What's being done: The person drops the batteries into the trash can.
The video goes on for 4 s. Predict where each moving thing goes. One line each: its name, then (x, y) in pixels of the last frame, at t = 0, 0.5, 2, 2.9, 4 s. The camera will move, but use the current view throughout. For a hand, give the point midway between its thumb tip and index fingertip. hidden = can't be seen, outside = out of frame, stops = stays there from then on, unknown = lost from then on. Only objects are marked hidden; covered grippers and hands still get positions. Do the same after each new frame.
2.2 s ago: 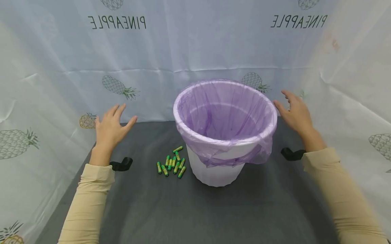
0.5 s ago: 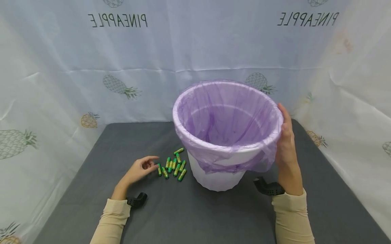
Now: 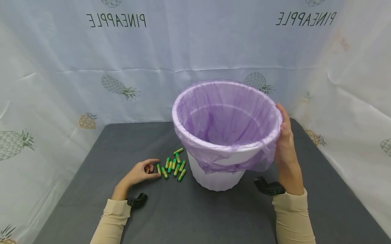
green and yellow battery: (159, 169) (159, 169) (156, 154) (156, 134) (163, 119)
left hand: (159, 171) (160, 172) (156, 156) (157, 136) (163, 120)

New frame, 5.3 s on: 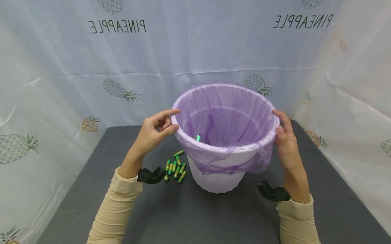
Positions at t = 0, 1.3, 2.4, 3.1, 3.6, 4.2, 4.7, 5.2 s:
green and yellow battery: (166, 177) (166, 177) (166, 177) (165, 174) (164, 173) (162, 161) (161, 150) (160, 141)
left hand: (179, 119) (155, 155) (163, 173) (165, 176) (165, 176) (163, 163) (161, 153) (159, 143)
right hand: (277, 119) (268, 113) stops

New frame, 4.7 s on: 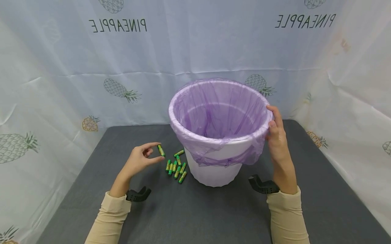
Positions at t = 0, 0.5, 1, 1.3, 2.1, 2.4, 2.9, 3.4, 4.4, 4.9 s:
green and yellow battery: (161, 150) (160, 141) (158, 130) (159, 126) (165, 116) (170, 111) (176, 112) (196, 130) hidden hidden
left hand: (162, 153) (160, 143) (157, 132) (159, 128) (165, 118) (170, 113) (175, 113) (176, 114) (158, 137) (164, 152)

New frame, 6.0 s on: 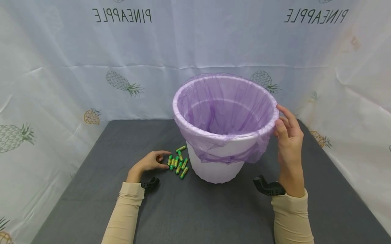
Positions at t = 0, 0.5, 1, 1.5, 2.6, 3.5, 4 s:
green and yellow battery: (170, 161) (169, 160) (168, 159) (168, 150) (165, 143) (165, 131) (163, 118)
left hand: (169, 162) (168, 163) (167, 161) (167, 153) (165, 146) (163, 132) (161, 120)

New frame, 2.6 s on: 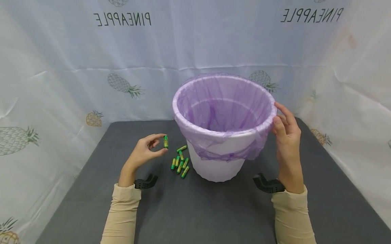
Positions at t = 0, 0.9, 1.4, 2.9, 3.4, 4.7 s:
green and yellow battery: (166, 142) (165, 128) (163, 116) (182, 110) hidden hidden
left hand: (166, 145) (164, 131) (162, 119) (178, 105) (174, 108) (165, 139)

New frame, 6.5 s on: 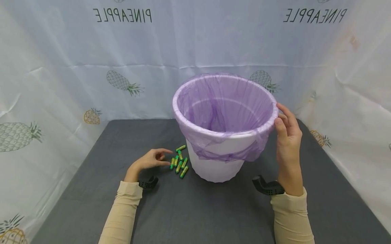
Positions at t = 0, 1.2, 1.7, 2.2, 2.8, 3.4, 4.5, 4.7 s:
green and yellow battery: (172, 163) (172, 163) (172, 163) (171, 159) (168, 154) (167, 147) (160, 124) (160, 120)
left hand: (170, 161) (172, 166) (172, 166) (171, 162) (168, 156) (168, 149) (160, 126) (160, 123)

